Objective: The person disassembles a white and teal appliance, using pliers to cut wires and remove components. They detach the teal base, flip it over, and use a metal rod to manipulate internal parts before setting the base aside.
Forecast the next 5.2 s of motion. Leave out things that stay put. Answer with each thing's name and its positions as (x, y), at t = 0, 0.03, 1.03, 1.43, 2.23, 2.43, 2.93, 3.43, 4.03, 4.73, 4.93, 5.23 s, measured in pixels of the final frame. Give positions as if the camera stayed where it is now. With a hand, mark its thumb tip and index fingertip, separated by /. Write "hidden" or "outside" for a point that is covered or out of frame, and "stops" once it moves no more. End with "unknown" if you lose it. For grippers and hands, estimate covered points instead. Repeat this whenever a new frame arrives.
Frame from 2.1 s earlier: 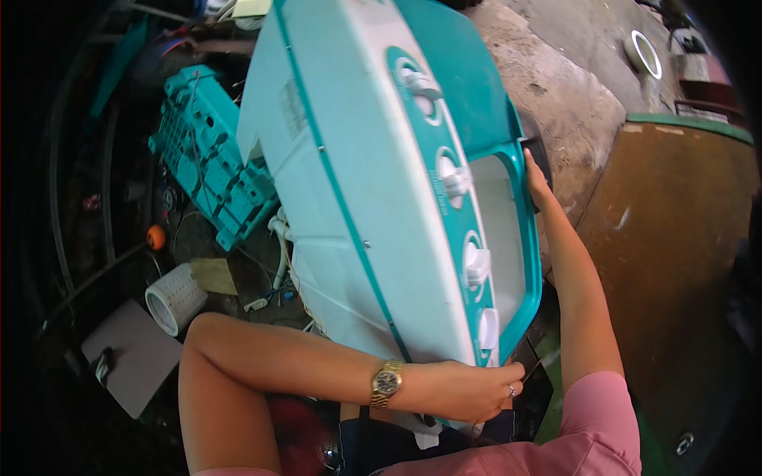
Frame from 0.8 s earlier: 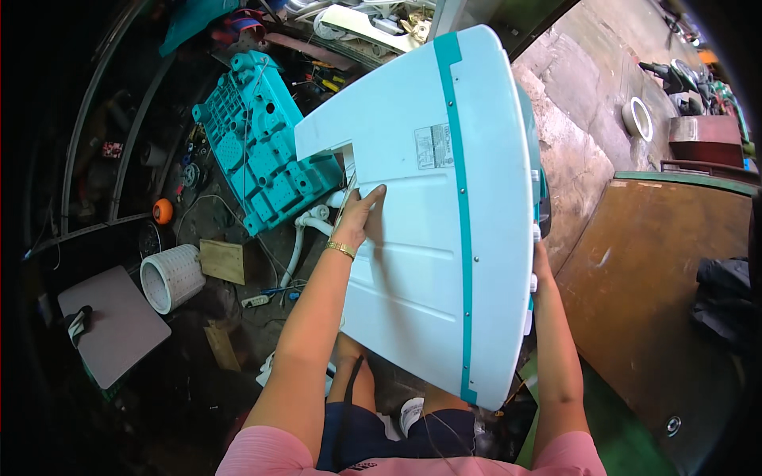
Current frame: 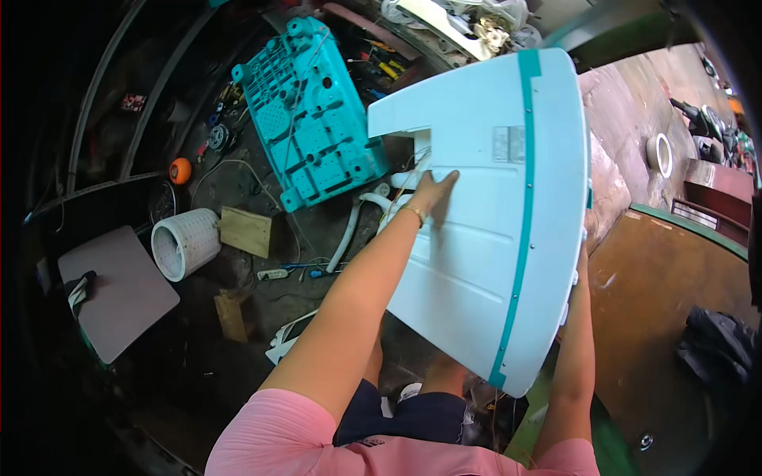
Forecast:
white and teal washing machine body: (482, 214) (488, 219) (477, 216) (469, 206) (443, 188) stops
left hand: (462, 178)/(437, 174) (463, 176)/(437, 173) (273, 418)/(269, 408) (225, 400)/(218, 392) (85, 87)/(89, 78) unknown
right hand: (574, 235)/(557, 231) (573, 234)/(557, 230) (551, 366)/(577, 352) (465, 334)/(465, 316) (274, 235)/(283, 230) (288, 230)/(295, 226) (326, 151)/(335, 140) (324, 94)/(339, 82) (334, 86)/(358, 81) (348, 78)/(368, 73) (352, 78)/(372, 73) (339, 79)/(362, 73)

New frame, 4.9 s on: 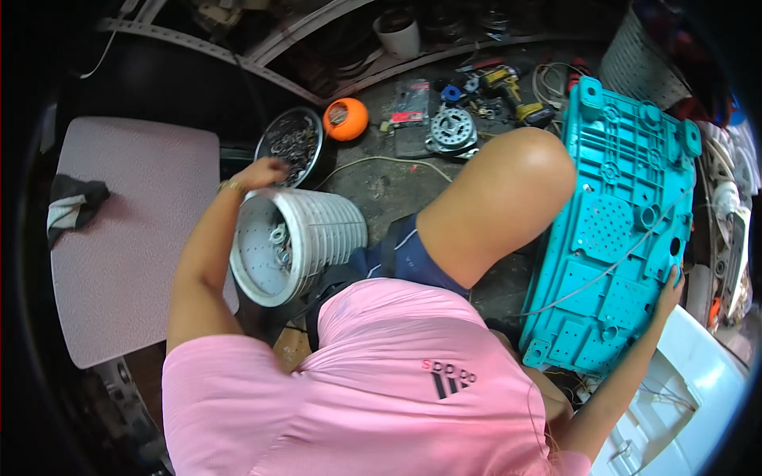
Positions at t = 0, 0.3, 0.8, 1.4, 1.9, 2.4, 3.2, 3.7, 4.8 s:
black T-handle socket wrench: hidden hidden hidden hidden hidden (576, 51) (698, 349) (632, 422) (610, 314)
left hand: (283, 177)/(285, 173) (270, 189)/(273, 185) (447, 136)/(453, 128) (490, 187)/(503, 184) (475, 174)/(480, 170) (577, 47)/(568, 34) (684, 303)/(666, 303) (598, 369)/(598, 356) (557, 306)/(568, 271)
right hand: (675, 265)/(680, 266) (675, 264)/(681, 266) (675, 267)/(678, 271) (670, 268)/(674, 274) (664, 271)/(674, 280) (668, 265)/(687, 276) (700, 349)/(696, 341) (615, 446)/(630, 465) (614, 342)/(619, 333)

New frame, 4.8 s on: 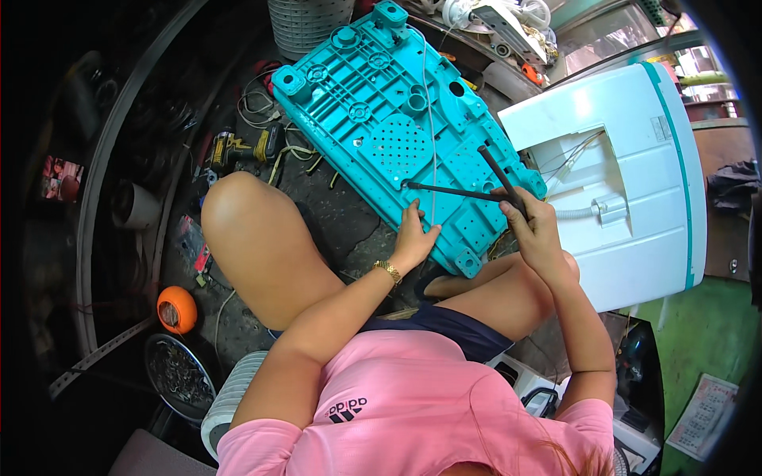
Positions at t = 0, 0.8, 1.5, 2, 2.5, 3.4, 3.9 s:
black T-handle socket wrench: (476, 194) (449, 201) (446, 223) (453, 168) (435, 177) (442, 177) (446, 165)
left hand: (439, 227)/(415, 200) (423, 192)/(418, 155) (512, 219)/(521, 202) (462, 172)/(458, 132) (369, 138)/(375, 117) (427, 189)/(425, 178) (437, 182)/(432, 173)
right hand: (502, 203)/(497, 193) (457, 213)/(466, 199) (433, 202)/(489, 194) (429, 172)/(423, 166) (426, 179)/(426, 176) (433, 183)/(436, 173) (439, 170)/(440, 158)

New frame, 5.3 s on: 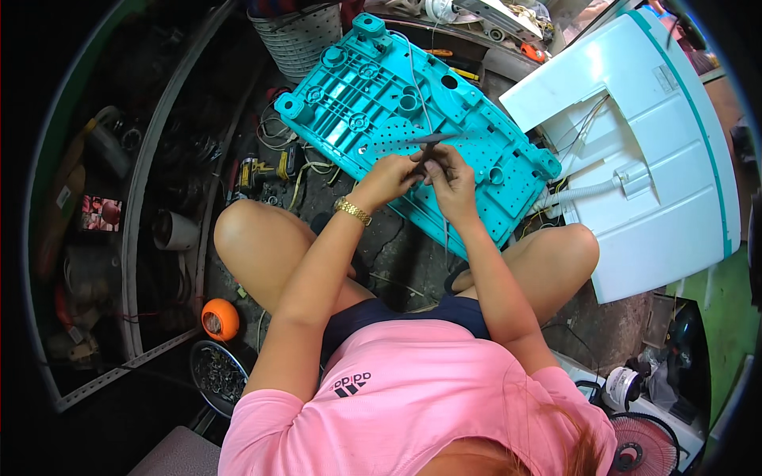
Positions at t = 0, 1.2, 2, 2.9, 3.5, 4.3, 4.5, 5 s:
black T-handle socket wrench: (425, 152) (437, 159) (447, 173) (407, 94) (382, 113) (370, 131) (371, 128) (329, 129)
left hand: (421, 185)/(428, 166) (422, 190)/(422, 169) (418, 182)/(426, 174) (331, 164)/(336, 158) (324, 48)/(355, 50) (379, 42)/(393, 42) (373, 47)/(385, 43) (274, 135)/(281, 135)
right hand: (422, 165)/(424, 152) (426, 163)/(431, 153) (432, 176)/(434, 169) (390, 103)/(390, 100) (365, 127)/(366, 121) (359, 145)/(360, 140) (356, 141)/(359, 136) (323, 147)/(328, 150)

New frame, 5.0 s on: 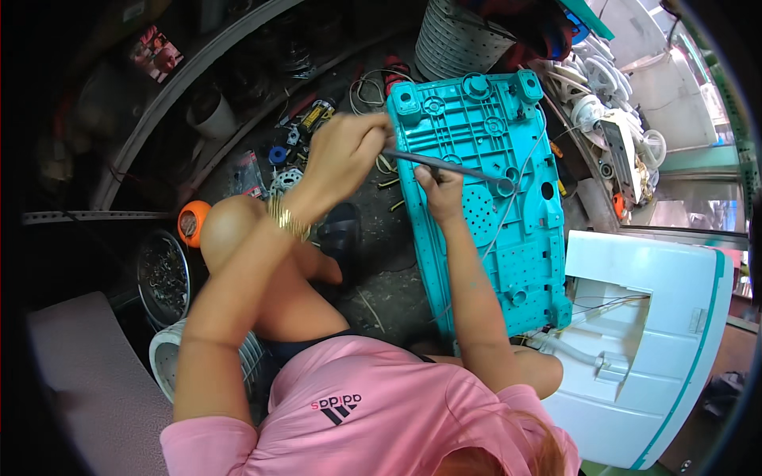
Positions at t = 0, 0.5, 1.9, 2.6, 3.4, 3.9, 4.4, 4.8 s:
black T-handle socket wrench: (435, 167) (450, 195) (474, 170) (482, 173) (485, 183) (490, 177) (489, 185) (510, 195)
left hand: (386, 136)/(390, 139) (495, 163)/(506, 142) (449, 193)/(448, 183) (459, 194)/(454, 179) (451, 194)/(461, 178) (452, 197)/(447, 182) (453, 197)/(460, 177) (434, 182)/(446, 180)
right hand: (412, 171)/(413, 176) (424, 179)/(429, 171) (448, 180)/(457, 169) (460, 172)/(467, 167) (455, 182)/(463, 180) (457, 179)/(465, 168) (456, 181)/(463, 170) (514, 187)/(511, 175)

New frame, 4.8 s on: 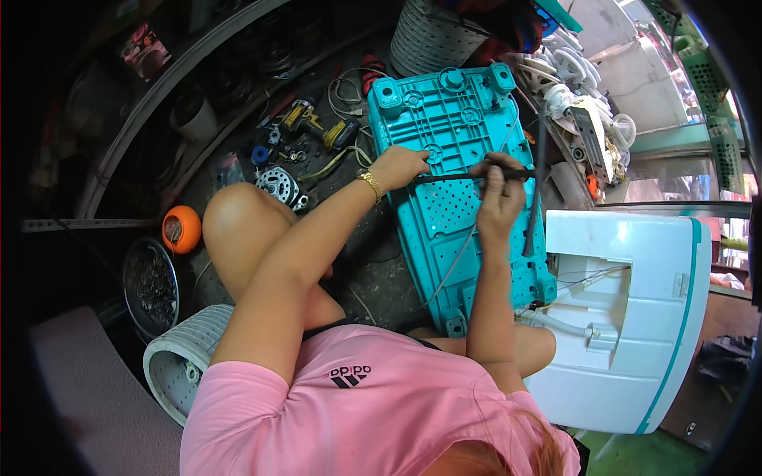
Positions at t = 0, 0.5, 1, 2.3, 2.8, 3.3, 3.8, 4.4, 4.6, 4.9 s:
black T-handle socket wrench: (494, 175) (543, 208) (526, 200) (524, 177) (525, 199) (523, 183) (526, 181) (531, 176) (525, 174) (530, 178)
small metal bolt with washer: hidden (428, 174) (352, 161) (353, 186) stops
left hand: (419, 172)/(430, 169) (424, 174)/(425, 167) (350, 151)/(358, 151) (513, 266)/(524, 265) (489, 203)/(498, 196) (497, 196)/(502, 186) (496, 197)/(497, 185) (505, 193)/(502, 183) (496, 193)/(495, 183) (502, 192)/(508, 180)
right hand: (498, 167)/(494, 157) (543, 196)/(542, 196) (527, 192)/(525, 193) (508, 166)/(495, 174) (501, 184)/(513, 192) (517, 184)/(524, 174) (517, 177)/(519, 171) (514, 176)/(525, 166) stops

